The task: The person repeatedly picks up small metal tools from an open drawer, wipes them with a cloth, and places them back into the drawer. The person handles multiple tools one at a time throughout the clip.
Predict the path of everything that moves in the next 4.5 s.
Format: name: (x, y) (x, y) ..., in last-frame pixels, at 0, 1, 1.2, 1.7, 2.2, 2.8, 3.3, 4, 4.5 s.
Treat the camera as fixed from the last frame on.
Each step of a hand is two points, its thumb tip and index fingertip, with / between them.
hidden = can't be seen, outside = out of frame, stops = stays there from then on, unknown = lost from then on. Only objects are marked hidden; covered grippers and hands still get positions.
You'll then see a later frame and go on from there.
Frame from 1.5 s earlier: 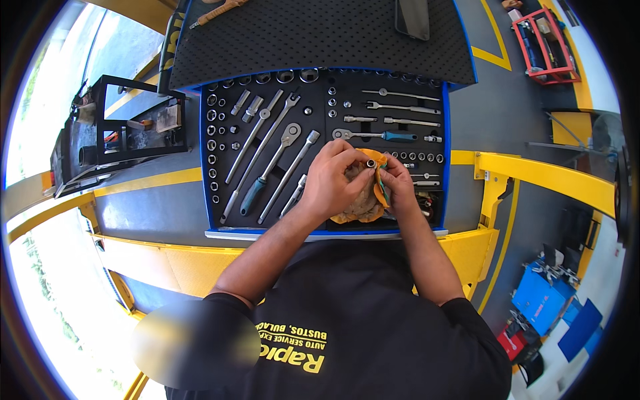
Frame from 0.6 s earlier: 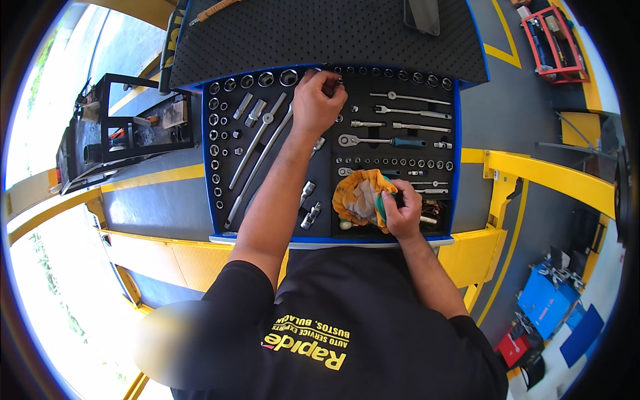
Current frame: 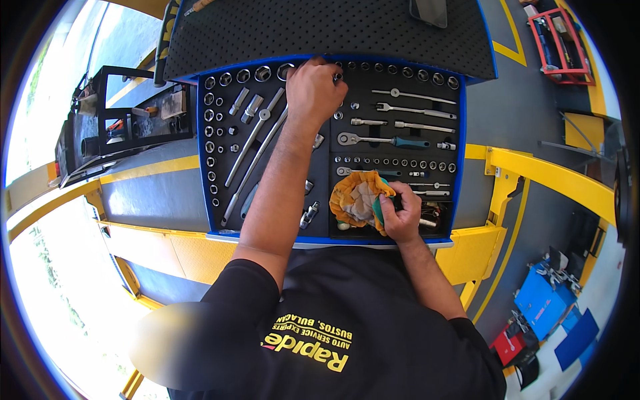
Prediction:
orange and green cloth: (362, 199) (362, 199) (361, 199) (361, 199) (360, 199) (386, 178) (374, 197) (363, 219) (371, 226)
small chrome socket: (338, 64) (338, 64) (338, 64) (338, 64) (337, 66) hidden hidden (355, 212) hidden
left hand: (339, 82)/(336, 71) (348, 88)/(332, 78) (344, 83)/(334, 77) (343, 77)/(333, 76) (341, 66)/(332, 62) (392, 189)/(400, 176) (366, 181)/(362, 169) (358, 214)/(355, 204) (371, 213)/(369, 200)
right hand: (383, 195)/(386, 187) (384, 195)/(386, 186) (383, 194)/(386, 185) (381, 194)/(383, 186) (382, 193)/(383, 184) (407, 168)/(385, 158) (403, 116)/(414, 108) (370, 192)/(357, 187) (380, 193)/(365, 179)

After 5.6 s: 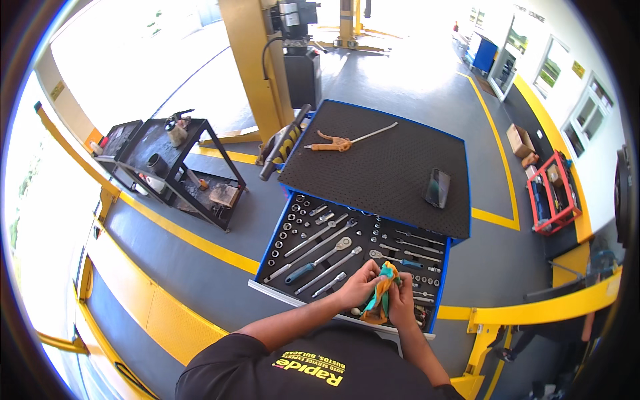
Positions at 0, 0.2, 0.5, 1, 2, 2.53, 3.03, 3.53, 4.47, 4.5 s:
orange and green cloth: (381, 293) (383, 298) (381, 292) (378, 292) (388, 292) (374, 303) (376, 316) stops
small chrome socket: hidden hidden hidden hidden hidden (374, 276) (363, 232) (375, 212) stops
left hand: (386, 280)/(382, 277) (389, 284)/(387, 277) (389, 271)/(385, 272) (382, 277)/(384, 272) (381, 276)/(388, 264) (368, 280)/(367, 272) (363, 237)/(363, 231) (375, 217)/(371, 207) stops
right hand: (393, 282)/(391, 281) (398, 278)/(396, 275) (395, 282)/(396, 276) (400, 279)/(399, 270) (404, 267)/(394, 256) (391, 292)/(389, 285) (392, 307)/(392, 302) (389, 309)/(388, 303) stops

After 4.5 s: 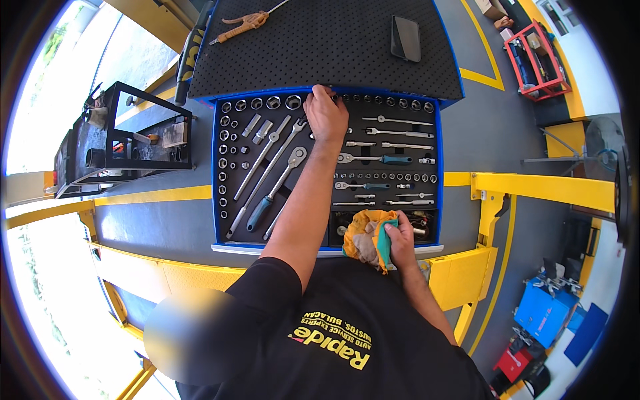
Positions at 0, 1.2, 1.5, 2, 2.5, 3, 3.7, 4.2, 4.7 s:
orange and green cloth: (371, 238) (370, 235) (369, 234) (370, 234) (393, 223) (381, 220) (370, 216) (346, 201) (321, 205)
small chrome socket: (355, 98) (355, 98) (355, 98) (352, 96) (396, 169) hidden hidden (335, 232) hidden
left hand: (339, 100)/(328, 92) (337, 98)/(331, 94) (336, 99)/(331, 95) (347, 100)/(340, 93) (373, 167)/(368, 155) (372, 226)/(372, 207) (373, 215)/(368, 210) (319, 191)/(321, 191) (311, 217)/(310, 198)
right hand: (385, 225)/(382, 217) (385, 222)/(382, 213) (386, 223)/(382, 210) (385, 221)/(383, 215) (415, 210)/(396, 198) (396, 208)/(385, 199) (382, 200)/(375, 190) (373, 186)/(356, 175) (330, 186)/(320, 176)

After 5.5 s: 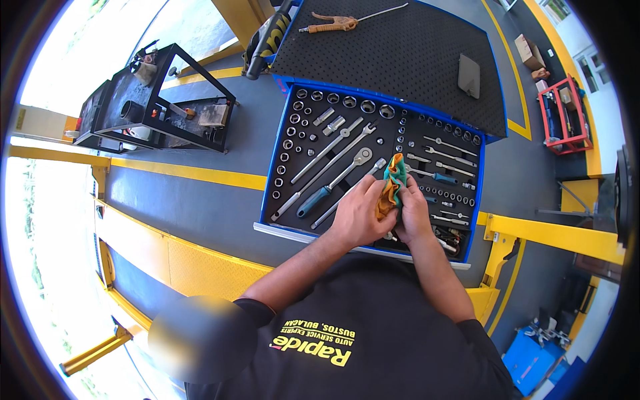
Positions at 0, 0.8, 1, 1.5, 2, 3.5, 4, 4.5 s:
orange and green cloth: (391, 188) (385, 194) (392, 200) (387, 208) (390, 205) (397, 210) (423, 233) (429, 238)
small chrome socket: hidden (386, 191) (390, 191) (392, 206) (393, 209) (385, 199) (393, 165) (407, 119)
left hand: (392, 211)/(384, 186) (385, 203)/(376, 181) (386, 203)/(378, 180) (385, 214)/(383, 189) (388, 212)/(383, 188) (386, 206)/(383, 192) (393, 170)/(395, 161) (409, 123)/(407, 116)
right hand: (396, 183)/(389, 175) (404, 181)/(392, 174) (406, 183)/(392, 174) (398, 193)/(386, 183) (399, 189)/(386, 182) (410, 198)/(405, 193) (431, 229)/(432, 227) (436, 235)/(437, 235)

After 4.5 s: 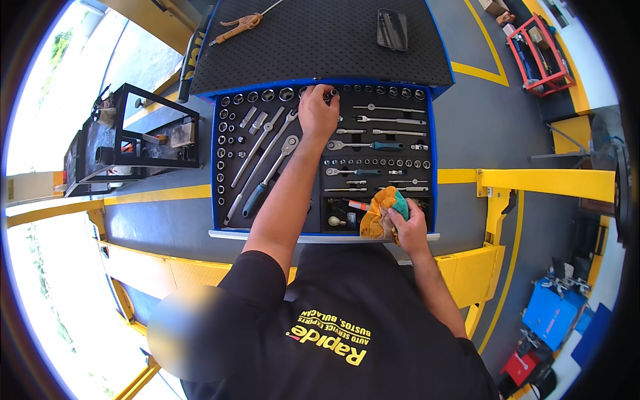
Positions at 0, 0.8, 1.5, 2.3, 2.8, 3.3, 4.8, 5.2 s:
orange and green cloth: (383, 214) (384, 214) (384, 214) (384, 214) (383, 214) (399, 205) (384, 197) (373, 198)
small chrome socket: (347, 88) (347, 88) (347, 88) (347, 88) (348, 90) (402, 191) hidden hidden
left hand: (336, 98)/(331, 91) (339, 92)/(334, 88) (337, 94)/(329, 87) (336, 89)/(333, 90) (348, 91)/(343, 86) (397, 194)/(396, 182) (374, 190)/(370, 184) (372, 187)/(368, 180)
right hand: (390, 209)/(392, 209) (392, 210)/(393, 208) (392, 210)/(393, 209) (391, 211)/(393, 210) (391, 212)/(392, 210) (430, 193)/(403, 183) (388, 189)/(384, 173) (389, 185)/(381, 166)

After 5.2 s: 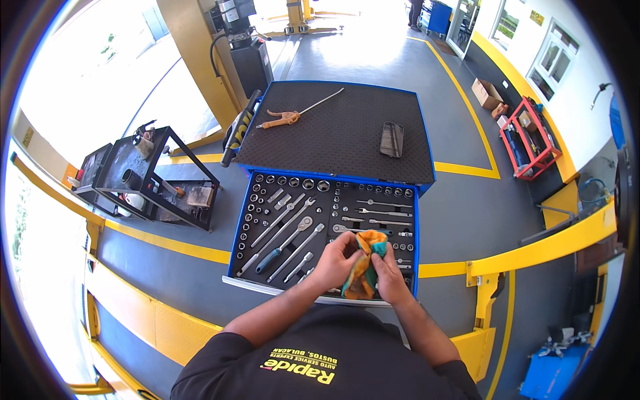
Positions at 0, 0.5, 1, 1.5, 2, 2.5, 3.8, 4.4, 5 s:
orange and green cloth: (364, 263) (376, 259) (381, 257) (385, 256) (384, 257) (380, 263) (381, 260) (366, 275) (381, 284)
small chrome socket: hidden hidden hidden hidden hidden hidden hidden (356, 240) (352, 187)
left hand: (364, 255)/(361, 249) (383, 243)/(385, 244) (380, 247)/(380, 247) (384, 249)/(383, 246) (380, 236)/(388, 242) (371, 253)/(371, 248) (378, 262)/(383, 249) (355, 244)/(356, 238) (354, 190)/(352, 185)
right hand: (376, 253)/(371, 241) (389, 251)/(390, 244) (394, 250)/(388, 247) (391, 252)/(387, 246) (395, 252)/(390, 236) (383, 256)/(387, 246) (388, 251)/(379, 243) (380, 261)/(373, 261) (390, 276)/(389, 274)

